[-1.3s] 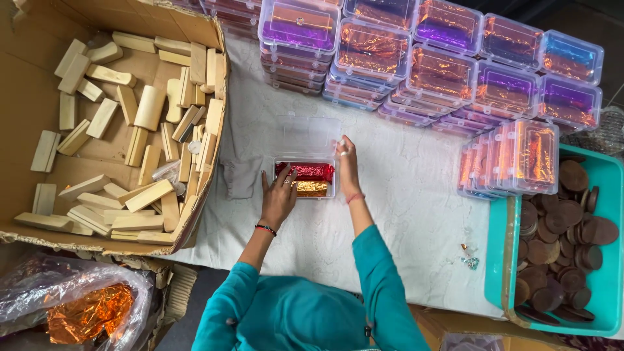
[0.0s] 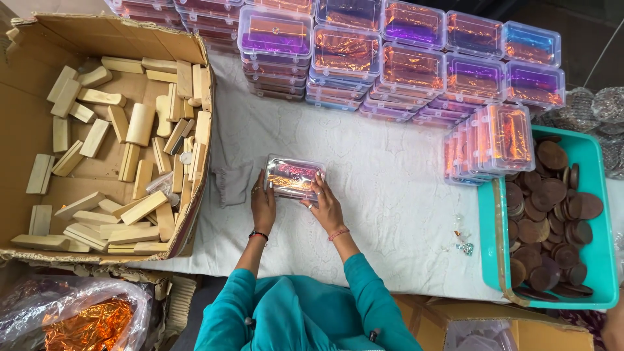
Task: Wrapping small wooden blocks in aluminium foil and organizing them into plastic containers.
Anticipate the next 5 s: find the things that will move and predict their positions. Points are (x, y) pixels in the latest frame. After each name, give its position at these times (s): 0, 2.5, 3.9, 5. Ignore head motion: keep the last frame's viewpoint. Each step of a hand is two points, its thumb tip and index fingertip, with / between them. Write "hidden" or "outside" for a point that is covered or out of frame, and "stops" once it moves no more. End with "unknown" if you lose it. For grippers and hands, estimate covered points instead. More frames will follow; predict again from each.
clear plastic container with foil-wrapped blocks: (294, 178) outside stops
white wiping cloth: (232, 184) hidden (262, 207) (271, 190)
left hand: (269, 184)/(262, 170) (259, 228)/(254, 226) (173, 197)/(173, 193) (166, 106)/(151, 84)
right hand: (301, 202)/(311, 181) (271, 112)/(269, 110) (267, 211)/(259, 201) (266, 186)/(281, 171)

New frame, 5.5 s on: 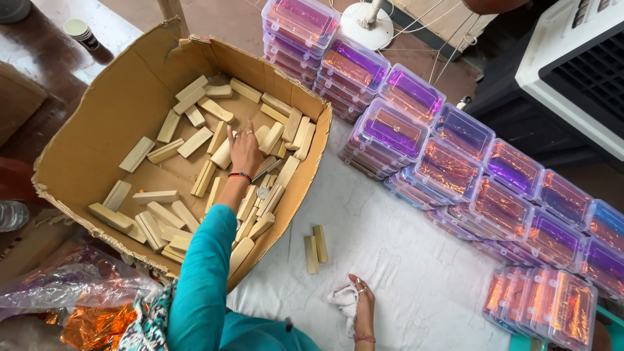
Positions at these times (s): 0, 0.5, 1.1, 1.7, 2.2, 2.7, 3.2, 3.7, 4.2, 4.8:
white wiping cloth: (343, 297) (340, 297) (342, 297) (344, 320) (378, 294) (408, 310) (370, 308) (360, 320) outside (385, 322)
curved pale wooden block: hidden (297, 139) (311, 196) (310, 251) (359, 311) (386, 320) (382, 283) (388, 287) (369, 288) (379, 289)
curved pale wooden block: hidden (309, 136) (334, 200) (328, 279) stops
left hand: (256, 148)/(251, 120) (312, 146)/(292, 139) (317, 210)/(308, 185) (312, 266)/(302, 253) (358, 292)/(363, 277) (386, 303)/(390, 278) (374, 282)/(382, 261) (380, 286)/(391, 270) (362, 280)/(383, 277) (370, 290)/(375, 275)
right hand: (360, 281)/(351, 276) (358, 281)/(351, 278) (359, 284)/(351, 280) (365, 314)/(355, 306) (371, 330)/(373, 303) (404, 331)/(413, 305) (383, 335)/(396, 306) (385, 328)/(406, 302) outside/(404, 321) (393, 339)/(393, 316)

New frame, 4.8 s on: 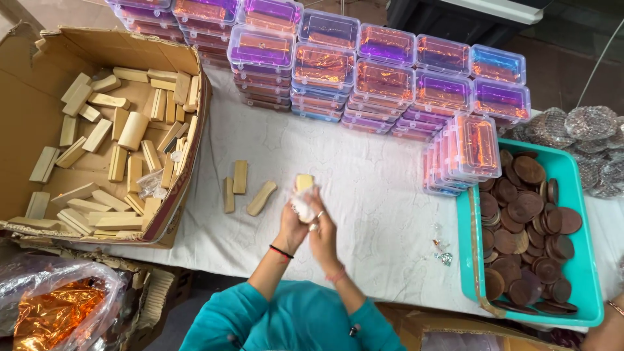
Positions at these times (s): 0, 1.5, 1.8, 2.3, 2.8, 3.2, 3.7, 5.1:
white wiping cloth: (304, 207) (306, 206) (303, 209) (294, 221) (308, 209) (335, 196) (298, 198) (352, 184)
curved pale wooden block: (304, 189) (307, 186) (299, 187) (301, 188) (297, 181) (312, 197) (315, 189) (335, 210)
left hand: (295, 192)/(299, 179) (300, 189)/(301, 170) (292, 186)/(292, 166) (294, 186)/(293, 166) (287, 186)/(303, 175) (301, 199)/(312, 187) (293, 203)/(304, 210) (318, 208)/(331, 203)
right hand: (316, 218)/(309, 199) (308, 214)/(306, 190) (311, 219)/(311, 195) (307, 222)/(307, 198) (318, 208)/(319, 193) (339, 205)/(336, 190) (311, 217)/(302, 196) (357, 185)/(351, 174)

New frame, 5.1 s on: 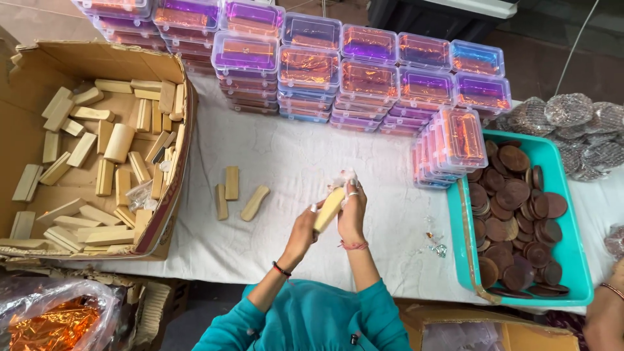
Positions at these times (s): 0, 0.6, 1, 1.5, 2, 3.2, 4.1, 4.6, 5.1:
white wiping cloth: (343, 181) (292, 214) (296, 207) (299, 205) (310, 203) (304, 209) (296, 222) (298, 227) (356, 221)
curved pale wooden block: (329, 209) (294, 188) (290, 186) (293, 190) (304, 215) (298, 194) (296, 191) (301, 195) (343, 191)
left hand: (311, 208)/(324, 202) (290, 188)/(290, 171) (284, 188)/(289, 173) (288, 190)/(288, 175) (299, 206)/(304, 189) (302, 196)/(298, 179) (290, 190)/(292, 174) (292, 195)/(296, 182) (259, 212)/(265, 189)
right hand: (349, 183)/(342, 172) (302, 222)/(294, 203) (299, 219)/(298, 195) (302, 218)/(308, 190) (308, 209)/(314, 183) (308, 211)/(311, 188) (304, 223)/(308, 197) (305, 217)/(312, 193) (357, 222)/(352, 203)

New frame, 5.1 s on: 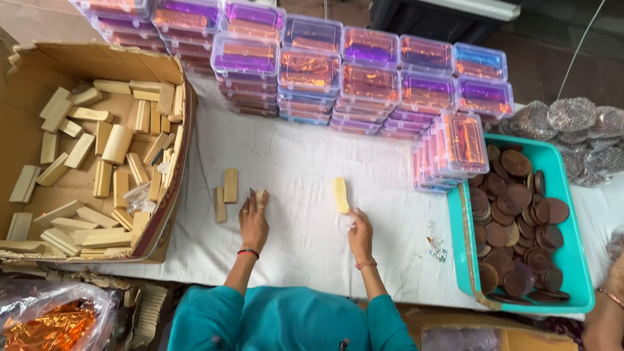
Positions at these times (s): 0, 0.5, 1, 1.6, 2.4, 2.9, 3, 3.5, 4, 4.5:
white wiping cloth: (355, 224) (310, 202) (287, 215) (316, 195) (314, 202) (312, 206) (298, 216) (294, 222) (296, 216) (309, 205)
curved pale wooden block: (258, 202) (304, 213) (304, 201) (308, 214) (314, 222) (311, 198) (301, 190) (290, 188) (297, 187) (304, 200)
left hand: (258, 214)/(265, 191) (303, 202)/(313, 190) (283, 196)/(302, 185) (283, 192)/(309, 190) (307, 209)/(313, 194) (303, 203)/(302, 180) (295, 198)/(294, 176) (281, 192)/(292, 181) (293, 192)/(283, 171) (296, 194)/(292, 174)
right hand: (357, 225)/(352, 206) (308, 229)/(305, 212) (304, 226)/(300, 218) (315, 213)/(308, 197) (321, 206)/(324, 183) (318, 213)/(319, 199) (309, 224)/(310, 207) (305, 227)/(304, 211) (306, 216)/(306, 193) (313, 211)/(313, 188)

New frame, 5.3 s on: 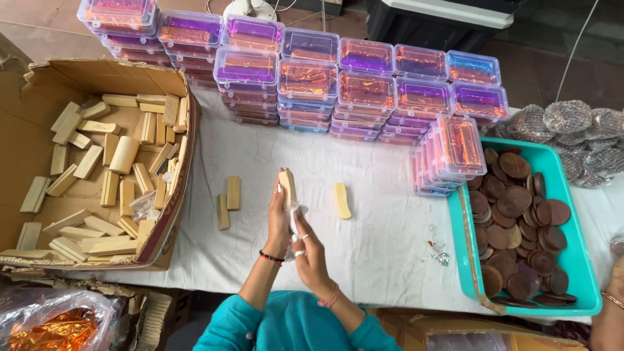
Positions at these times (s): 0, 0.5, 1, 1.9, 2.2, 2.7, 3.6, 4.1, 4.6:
white wiping cloth: (295, 226) (302, 222) (310, 220) (313, 219) (312, 202) (324, 193) (351, 278) (346, 271) (355, 261)
curved pale wooden block: (288, 191) (295, 197) (302, 205) (300, 204) (307, 196) (317, 214) (347, 195) (352, 194) (345, 199)
left hand: (285, 191)/(285, 174) (288, 195)/(287, 173) (297, 199)/(298, 180) (294, 203)/(291, 179) (305, 205)/(299, 182) (312, 213)/(313, 190) (345, 206)/(338, 195) (345, 225)/(360, 210) (251, 198)/(239, 180)
right hand: (300, 234)/(300, 208) (307, 226)/(312, 204) (311, 227)/(314, 202) (315, 222)/(316, 206) (312, 220)/(314, 197) (324, 206)/(323, 190) (353, 259)/(350, 273) (343, 259)/(345, 270) (359, 251)/(354, 252)

